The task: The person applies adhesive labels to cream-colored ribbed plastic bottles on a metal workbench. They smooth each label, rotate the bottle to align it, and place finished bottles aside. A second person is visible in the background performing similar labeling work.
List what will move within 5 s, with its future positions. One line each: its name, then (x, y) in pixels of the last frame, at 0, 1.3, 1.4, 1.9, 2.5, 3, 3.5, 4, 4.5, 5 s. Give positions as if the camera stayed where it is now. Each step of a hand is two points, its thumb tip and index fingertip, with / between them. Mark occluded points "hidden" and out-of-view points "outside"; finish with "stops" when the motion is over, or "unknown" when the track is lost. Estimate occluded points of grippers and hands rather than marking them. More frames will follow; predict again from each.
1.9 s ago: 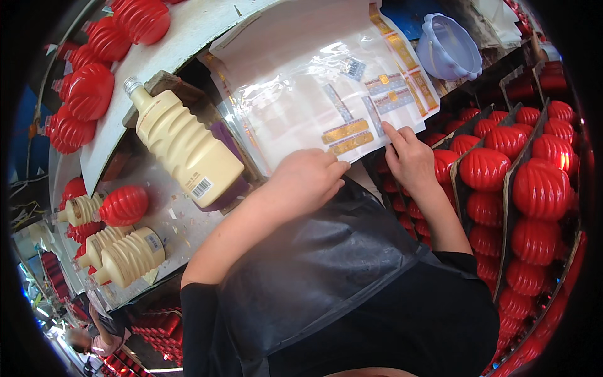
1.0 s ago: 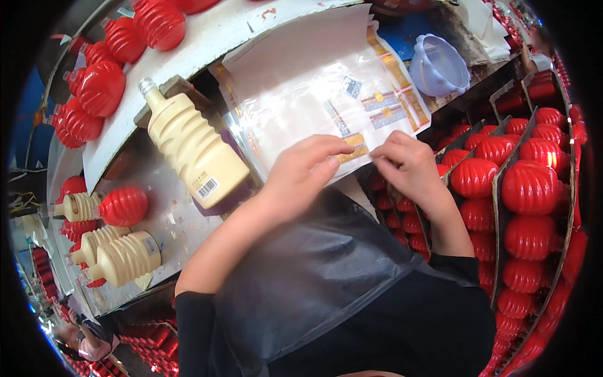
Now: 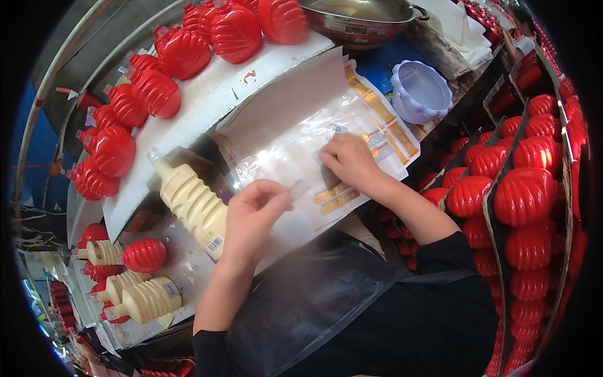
small printed label strip: (297, 190) (285, 165) (282, 163) (270, 172) (259, 191) (255, 202) (254, 200) (254, 197) (258, 194) (253, 195)
yellow-handled scissors: hidden (354, 95) (356, 97) (349, 124) (331, 188) (305, 203) (307, 203) stops
left hand: (286, 197)/(284, 194) (273, 168)/(272, 167) (270, 168)/(269, 167) (254, 178)/(255, 170) (241, 193)/(244, 182) (239, 202)/(242, 188) (239, 202)/(242, 187) (240, 202)/(244, 180) (251, 202)/(253, 185) (246, 195)/(255, 193)
right hand: (329, 145)/(329, 139) (360, 102)/(358, 97) (362, 101)/(360, 97) (366, 96)/(364, 87) (340, 205)/(319, 184) (317, 227)/(288, 202) (323, 226)/(289, 203) (317, 221)/(287, 195) stops

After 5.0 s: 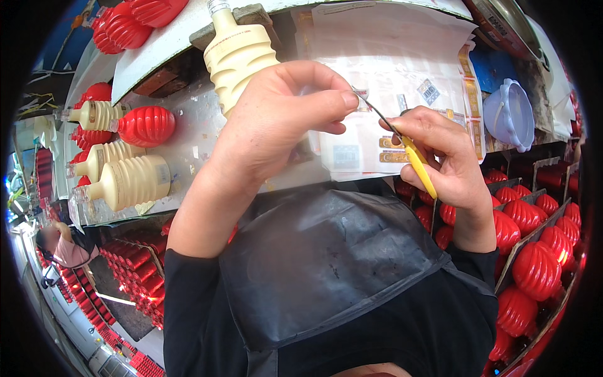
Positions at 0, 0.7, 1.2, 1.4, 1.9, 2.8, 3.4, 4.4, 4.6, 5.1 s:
small printed label strip: (359, 100) (360, 100) (360, 99) (358, 93) (364, 97) (385, 130) (359, 143) stops
yellow-handled scissors: (403, 139) (401, 139) (400, 135) (406, 131) (412, 133) (442, 131) (438, 151) (404, 168) (385, 131) (364, 157)
left hand: (354, 95)/(355, 98) (352, 98)/(354, 101) (352, 98)/(353, 92) (353, 99)/(356, 96) (361, 109)/(361, 94) (370, 134)/(369, 135) (361, 132)/(371, 120) (337, 93)/(346, 98) (323, 96)/(341, 98) (330, 118)/(333, 112)
right hand: (400, 174)/(385, 125) (398, 174)/(385, 125) (405, 150)/(389, 113) (410, 142)/(395, 106) (417, 142)/(405, 106) (442, 138)/(436, 107) (433, 154)/(429, 121) (405, 171)/(397, 135) (391, 139)/(396, 120) (378, 128)/(366, 105)

